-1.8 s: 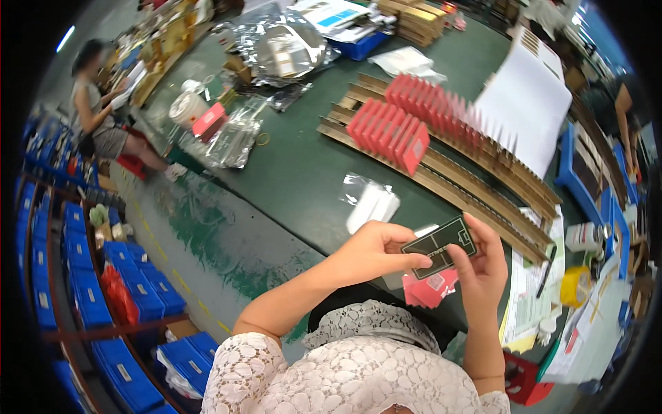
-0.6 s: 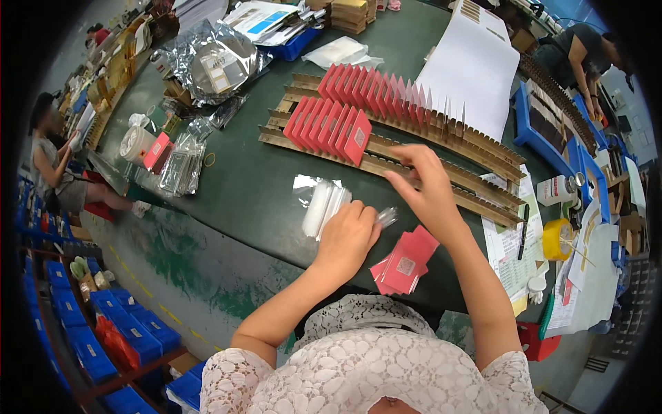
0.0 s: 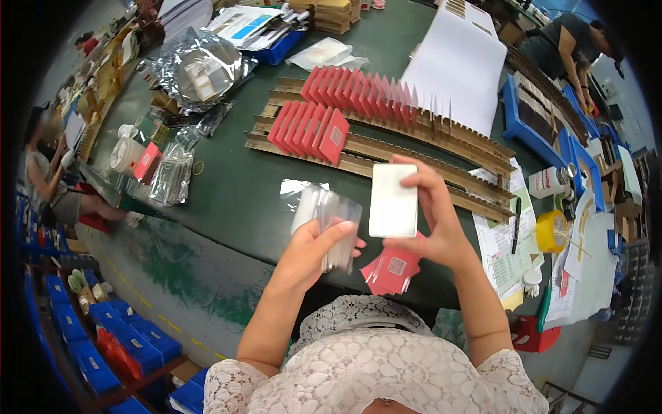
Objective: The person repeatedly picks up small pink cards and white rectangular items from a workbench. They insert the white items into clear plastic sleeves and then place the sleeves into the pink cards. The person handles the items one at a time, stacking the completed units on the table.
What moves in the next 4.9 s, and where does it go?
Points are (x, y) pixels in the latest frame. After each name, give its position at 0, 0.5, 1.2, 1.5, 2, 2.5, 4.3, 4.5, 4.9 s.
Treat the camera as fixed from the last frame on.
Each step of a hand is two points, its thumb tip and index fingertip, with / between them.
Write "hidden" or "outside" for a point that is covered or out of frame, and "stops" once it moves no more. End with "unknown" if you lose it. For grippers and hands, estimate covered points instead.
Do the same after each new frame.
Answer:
bunch of clear plastic sleeves: (337, 232) (361, 240) (363, 249) (365, 254) (372, 256) (368, 245) (362, 255) (366, 256) (381, 266)
pink QR code card: (394, 201) (409, 234) (427, 224) (454, 231) (434, 232) (393, 265) (403, 262) stops
pink QR code card: (335, 137) (335, 137) (335, 137) (335, 137) (335, 137) (335, 137) (415, 220) (421, 219) (423, 239)
left hand: (347, 226)/(352, 220) (379, 245)/(379, 238) (381, 255)/(379, 254) (392, 267)/(382, 261) (389, 252)/(388, 252) (393, 257)/(387, 248) (378, 247)/(382, 247) (388, 263)/(384, 260) (407, 279)/(404, 274)
right hand: (388, 248)/(405, 181) (398, 273)/(418, 220) (442, 240)/(442, 225) (463, 245)/(456, 234) (441, 245)/(436, 232) (410, 263)/(406, 236) (434, 221)/(429, 221) (442, 222)/(437, 220) (445, 246)/(443, 234)

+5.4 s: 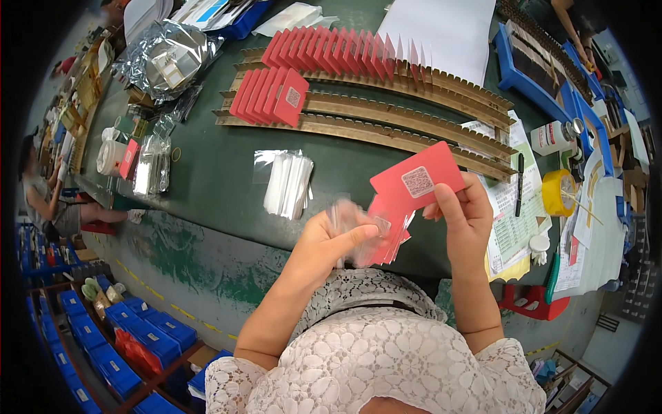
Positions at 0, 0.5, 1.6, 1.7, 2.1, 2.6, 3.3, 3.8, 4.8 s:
bunch of clear plastic sleeves: (349, 226) (344, 225) (347, 224) (346, 224) (335, 227) (331, 225) (331, 226) (331, 208) (289, 198)
pink QR code card: (417, 182) (429, 192) (419, 195) (414, 199) (412, 197) (412, 192) (400, 201) (365, 236) (378, 231)
pink QR code card: (291, 98) (291, 98) (291, 98) (291, 98) (291, 98) (291, 98) (291, 98) (291, 98) (325, 150)
left hand: (372, 229)/(371, 225) (378, 240)/(366, 225) (381, 241)/(378, 216) (378, 238)/(375, 216) (366, 222)/(363, 213) (362, 226)/(355, 207) (356, 212)/(357, 208) (369, 214)/(363, 211) (301, 189)/(311, 188)
right hand: (440, 191)/(439, 182) (454, 207)/(455, 194) (444, 209)/(445, 194) (436, 212)/(437, 197) (433, 204)/(430, 197) (435, 208)/(432, 196) (422, 207)/(417, 201) (393, 233)/(381, 208) (334, 193)/(334, 121)

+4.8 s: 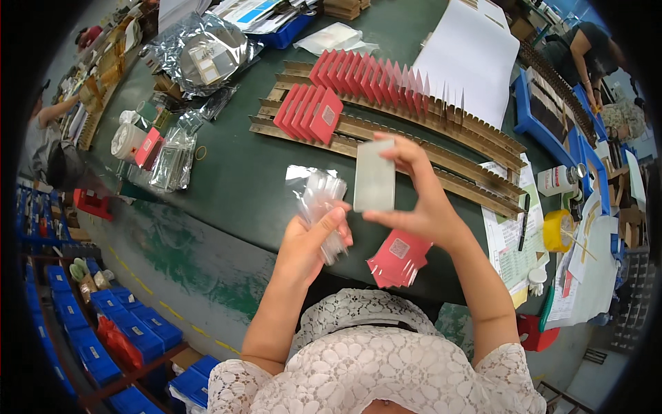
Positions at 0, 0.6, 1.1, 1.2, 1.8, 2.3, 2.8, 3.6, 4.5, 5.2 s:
bunch of clear plastic sleeves: (325, 215) (366, 234) (372, 244) (377, 245) (369, 241) (336, 212) (319, 232) (361, 237) (375, 247) (394, 263)
pink QR code card: (374, 176) (405, 211) (454, 217) (441, 224) (421, 227) (408, 250) stops
pink QR code card: (327, 116) (327, 116) (327, 116) (327, 116) (327, 116) (327, 116) (324, 115) (449, 212) (428, 195) (438, 195)
left hand: (339, 209)/(346, 208) (387, 234)/(389, 231) (402, 262)/(398, 252) (407, 265)/(403, 254) (396, 251)/(393, 246) (352, 203)/(352, 191) (330, 222)/(338, 221) (389, 247)/(379, 241) (403, 248)/(394, 247) (420, 282)/(417, 245)
right hand: (371, 216)/(384, 150) (424, 239)/(423, 210) (472, 234)/(467, 220) (460, 238)/(453, 229) (441, 234)/(436, 209) (427, 232)/(429, 206) (319, 143)/(321, 89) (447, 228)/(441, 217) (436, 213)/(441, 207) (448, 212)/(448, 220)

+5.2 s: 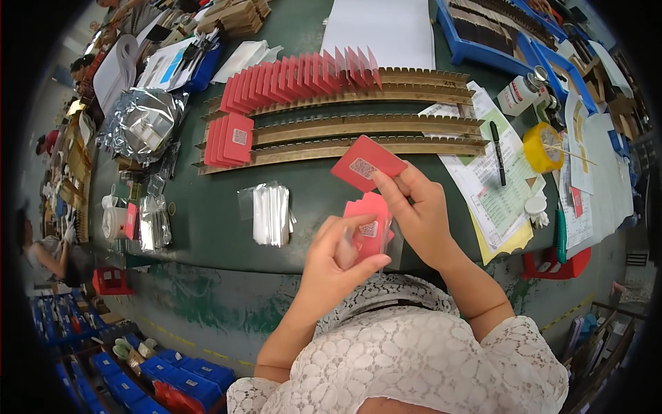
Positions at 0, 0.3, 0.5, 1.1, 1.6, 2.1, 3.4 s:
bunch of clear plastic sleeves: (346, 248) (345, 242) (325, 240) (331, 245) (279, 228) (271, 248) (310, 244)
pink QR code card: (367, 166) (371, 168) (401, 175) (379, 216) (362, 229) stops
pink QR code card: (239, 138) (239, 138) (239, 138) (239, 138) (239, 138) (241, 136) (380, 182)
left hand: (381, 259)/(365, 223) (371, 236)/(372, 234) (359, 236)/(361, 234) (363, 244)/(365, 244) (289, 213)/(291, 196) (271, 228)/(285, 225) (335, 238)/(336, 237)
right hand: (380, 179)/(387, 187) (383, 186)/(385, 187) (414, 192)/(404, 180) (394, 220)/(384, 200) (380, 214)/(374, 189) (244, 162)/(227, 117) (394, 193)/(390, 184)

